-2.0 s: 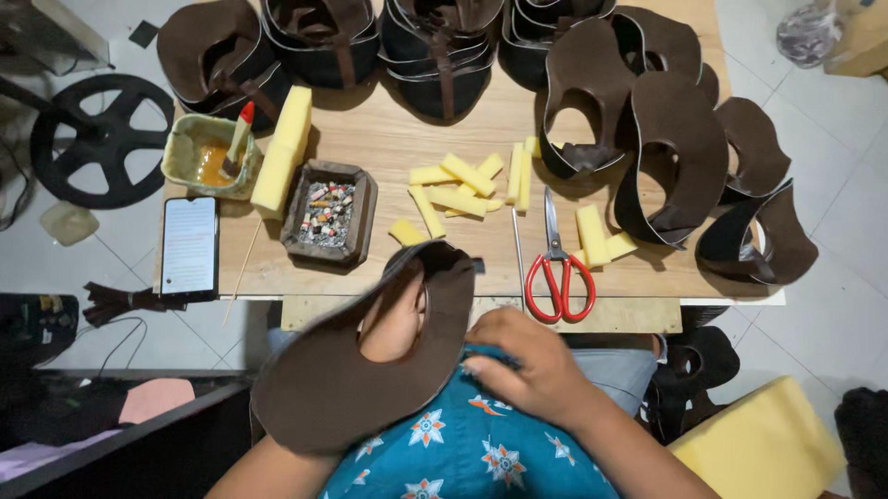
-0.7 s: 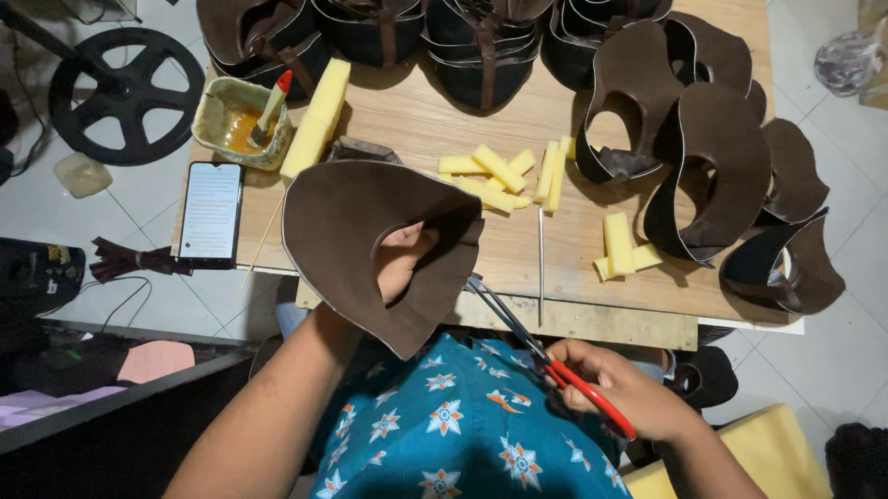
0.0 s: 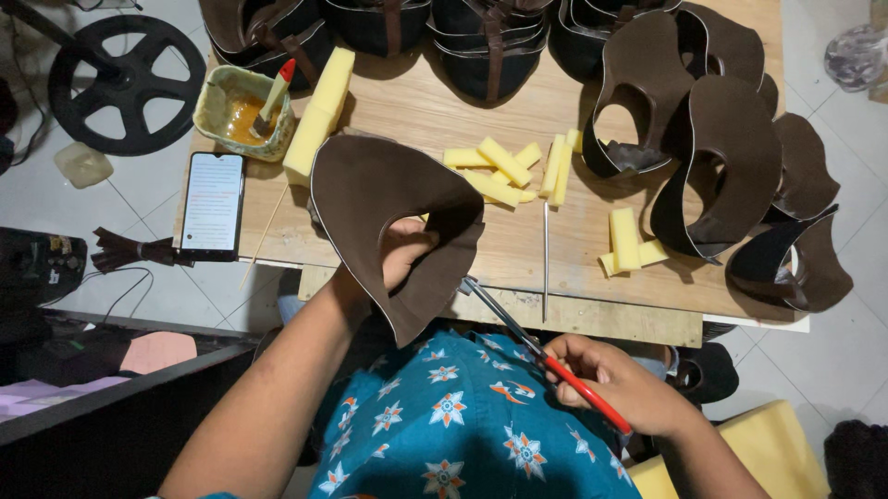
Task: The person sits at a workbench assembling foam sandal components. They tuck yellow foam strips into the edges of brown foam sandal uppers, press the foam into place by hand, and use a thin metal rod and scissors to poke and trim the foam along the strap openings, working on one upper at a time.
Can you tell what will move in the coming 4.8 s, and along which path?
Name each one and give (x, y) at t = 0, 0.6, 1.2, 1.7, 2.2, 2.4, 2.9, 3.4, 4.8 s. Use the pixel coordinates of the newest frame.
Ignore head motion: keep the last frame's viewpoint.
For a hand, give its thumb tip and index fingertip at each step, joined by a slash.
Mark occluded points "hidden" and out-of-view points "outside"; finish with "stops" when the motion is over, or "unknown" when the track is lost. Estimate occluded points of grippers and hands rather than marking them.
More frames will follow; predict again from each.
brown sandal upper: (397, 233) (430, 241) (410, 251) (403, 255) (415, 254) (352, 250) (381, 325) (375, 338) (415, 244)
red-handled scissors: (542, 355) (537, 361) (534, 364) (536, 357) (534, 360) (551, 353) (551, 287) (541, 281) (542, 333)
left hand: (432, 240)/(440, 245) (435, 251)/(444, 240) (443, 260)/(448, 261) (436, 258)/(441, 258) (449, 257)/(460, 245) (423, 240)/(418, 228) (485, 315)/(488, 309) (504, 324)/(480, 324) (442, 245)/(448, 237)
right hand: (552, 392)/(545, 373) (546, 399)/(539, 373) (541, 396)/(543, 381) (545, 382)/(543, 377) (536, 401)/(540, 380) (546, 393)/(550, 356) (520, 320)/(524, 295) (505, 317)/(520, 287) (541, 364)/(542, 346)

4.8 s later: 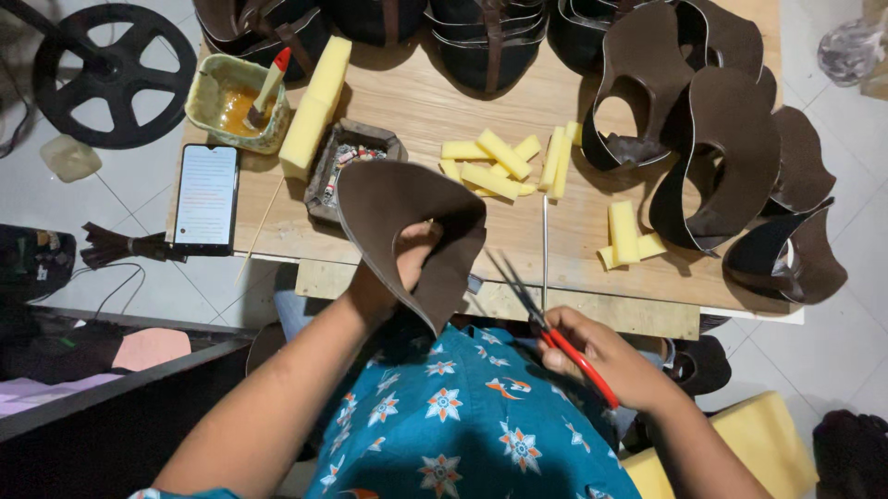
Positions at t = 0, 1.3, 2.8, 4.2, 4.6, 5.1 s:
brown sandal upper: (413, 238) (402, 217) (401, 281) (411, 307) (384, 272) (386, 268)
red-handled scissors: (542, 327) (532, 338) (582, 267) stops
yellow foam strip: (487, 180) (487, 180) (487, 180) (487, 180) (487, 180) (477, 230)
left hand: (441, 239)/(446, 231) (442, 233)/(446, 242) (504, 307)/(470, 262) (466, 302)/(465, 277) (438, 278)/(427, 239) (445, 264)/(430, 221)
right hand: (541, 358)/(542, 339) (531, 369)/(549, 357) (512, 296)/(498, 292) (471, 283)/(484, 240) (480, 219)/(495, 185) (481, 236)/(484, 228)

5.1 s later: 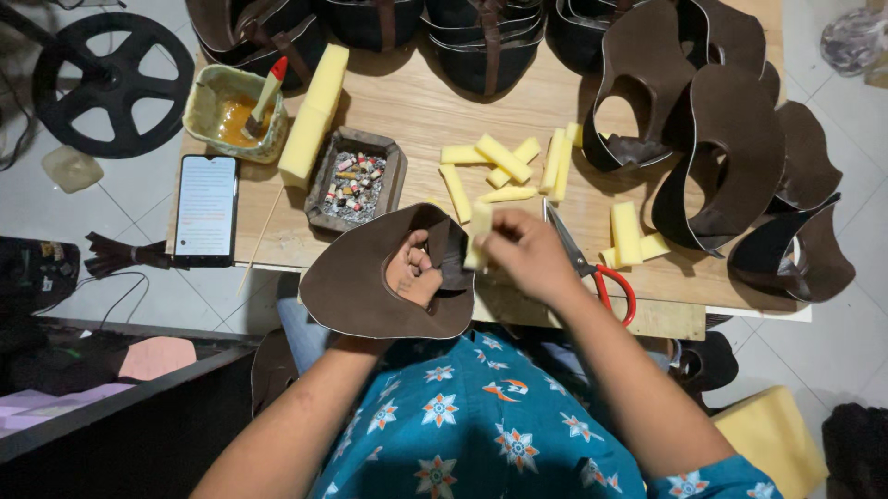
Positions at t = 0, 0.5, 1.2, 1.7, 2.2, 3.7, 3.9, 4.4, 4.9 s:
brown sandal upper: (388, 274) (410, 279) (429, 312) (402, 286) (404, 292) (392, 299) (417, 319) (412, 302) (426, 325)
yellow foam strip: (479, 234) (468, 255) (461, 259) (456, 262) (456, 276) (480, 290) (475, 282) (460, 261) hidden
left hand: (447, 269)/(431, 226) (469, 267)/(458, 255) (470, 299)/(467, 275) (454, 280)/(453, 255) (464, 299)/(462, 244) (456, 274)/(463, 271) (478, 308)/(461, 289) (474, 267)/(459, 291) (463, 281)/(463, 263)
right hand: (483, 240)/(485, 232) (469, 259)/(474, 251) (474, 279)/(482, 266) (462, 270)/(476, 259) (460, 255)/(467, 249) (484, 277)/(495, 247) (488, 276)/(506, 251) (476, 280)/(488, 272) (477, 280)/(490, 271)

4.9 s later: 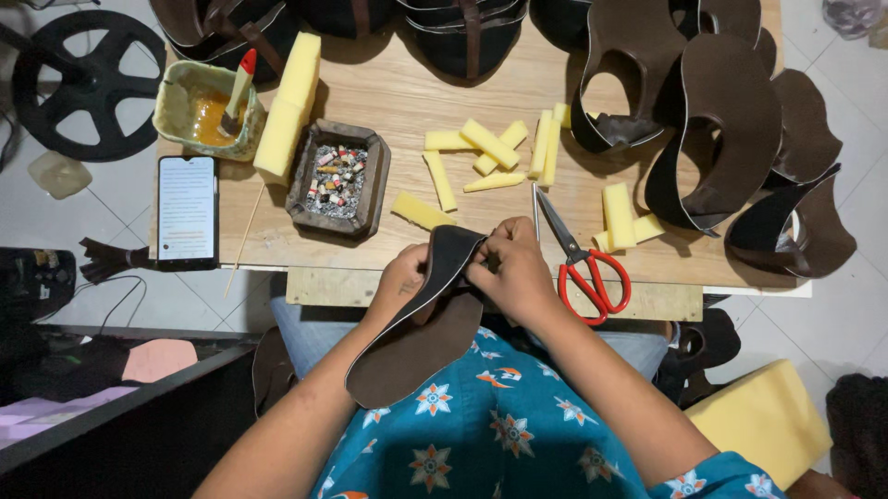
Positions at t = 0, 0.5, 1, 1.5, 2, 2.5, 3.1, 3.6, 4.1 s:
brown sandal upper: (419, 319) (417, 321) (408, 316) (393, 313) (404, 309) (412, 311) (409, 318) (421, 336) (405, 335)
left hand: (454, 273)/(454, 254) (445, 270)/(446, 263) (435, 269)/(461, 264) (461, 311)/(465, 252) (456, 301)/(464, 293) (463, 305)/(473, 285) (471, 307)/(474, 273) (456, 300)/(469, 278) (453, 293)/(471, 277)
right hand: (469, 271)/(482, 261) (465, 273)/(476, 267) (456, 267)/(465, 259) (459, 258)/(475, 214) (464, 267)/(465, 239) (466, 271)/(464, 255) (468, 271)/(471, 266) (465, 294)/(476, 283) (462, 292)/(484, 285)

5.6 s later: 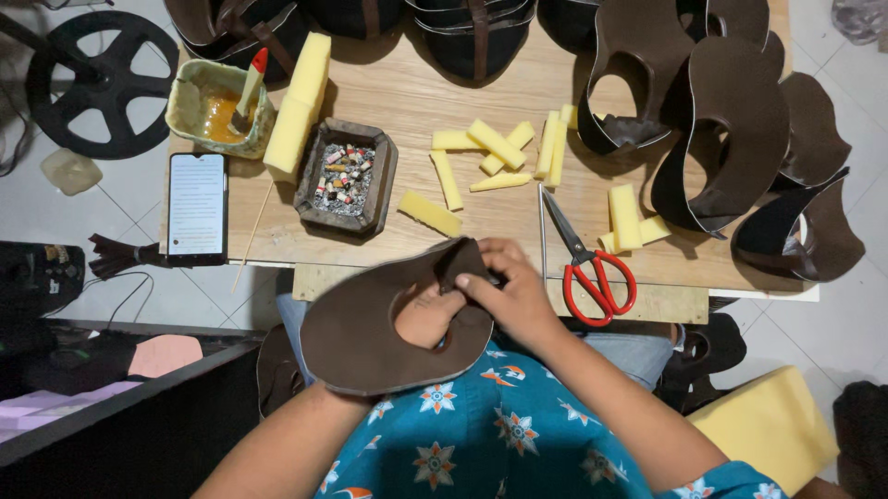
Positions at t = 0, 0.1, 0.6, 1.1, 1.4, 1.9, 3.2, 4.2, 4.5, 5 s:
brown sandal upper: (395, 319) (398, 313) (411, 299) (416, 335) (421, 337) (395, 329) (389, 329) (367, 342) stops
thin metal rod: (542, 243) (542, 243) (542, 243) (542, 243) (542, 243) (524, 250) (530, 293) (518, 351) (523, 357) (503, 354)
left hand: (468, 324)/(474, 296) (472, 306)/(477, 283) (469, 302)/(479, 271) (463, 290)/(466, 273) (441, 261)/(430, 253) (426, 236)/(424, 257) (413, 242)/(422, 241) (424, 253)/(446, 252) (426, 251)/(451, 255) (428, 254)/(444, 247)
right hand: (464, 283)/(468, 270) (466, 280)/(479, 271) (474, 280)/(477, 269) (486, 260)/(488, 252) (495, 265)/(508, 253) (526, 254)/(535, 242) (511, 296)/(508, 286) (490, 348)/(491, 329) (489, 357)/(490, 332) (480, 357)/(470, 332)

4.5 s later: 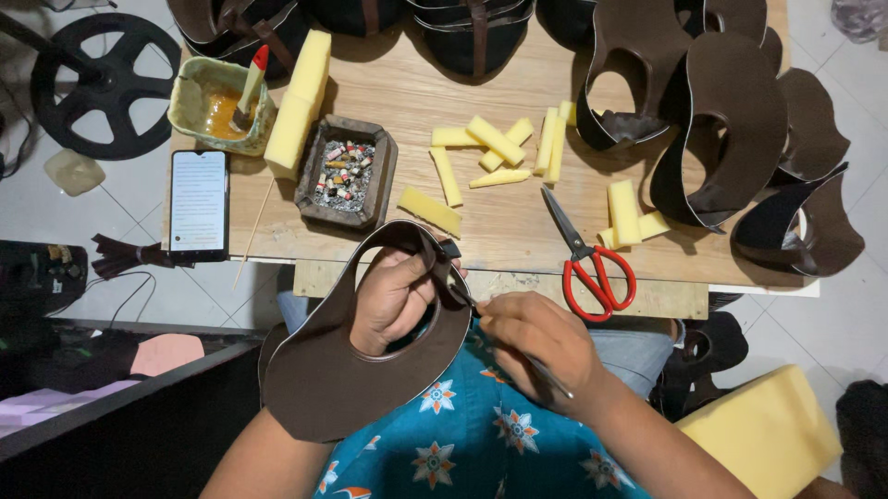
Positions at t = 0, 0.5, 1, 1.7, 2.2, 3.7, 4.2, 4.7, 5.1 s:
brown sandal upper: (370, 335) (368, 335) (370, 326) (424, 337) (423, 337) (476, 324) (428, 341) (427, 285) (440, 318)
thin metal rod: (522, 348) (502, 345) (534, 323) hidden hidden (507, 256) (493, 272) (500, 276) (521, 262)
left hand: (425, 247)/(450, 250) (428, 249)/(444, 242) (435, 246)/(455, 242) (460, 262)/(453, 267) (459, 268)/(462, 260) (464, 272)/(461, 252) (467, 291)/(475, 285) (474, 307)/(483, 295) (473, 296)/(479, 277)
right hand: (488, 350)/(489, 324) (479, 350)/(469, 325) (506, 318)/(505, 300) (466, 293)/(467, 289) (472, 284)/(471, 283) (479, 279)/(491, 266) (476, 290)/(485, 277) (482, 283)/(497, 264) (486, 271)/(501, 267)

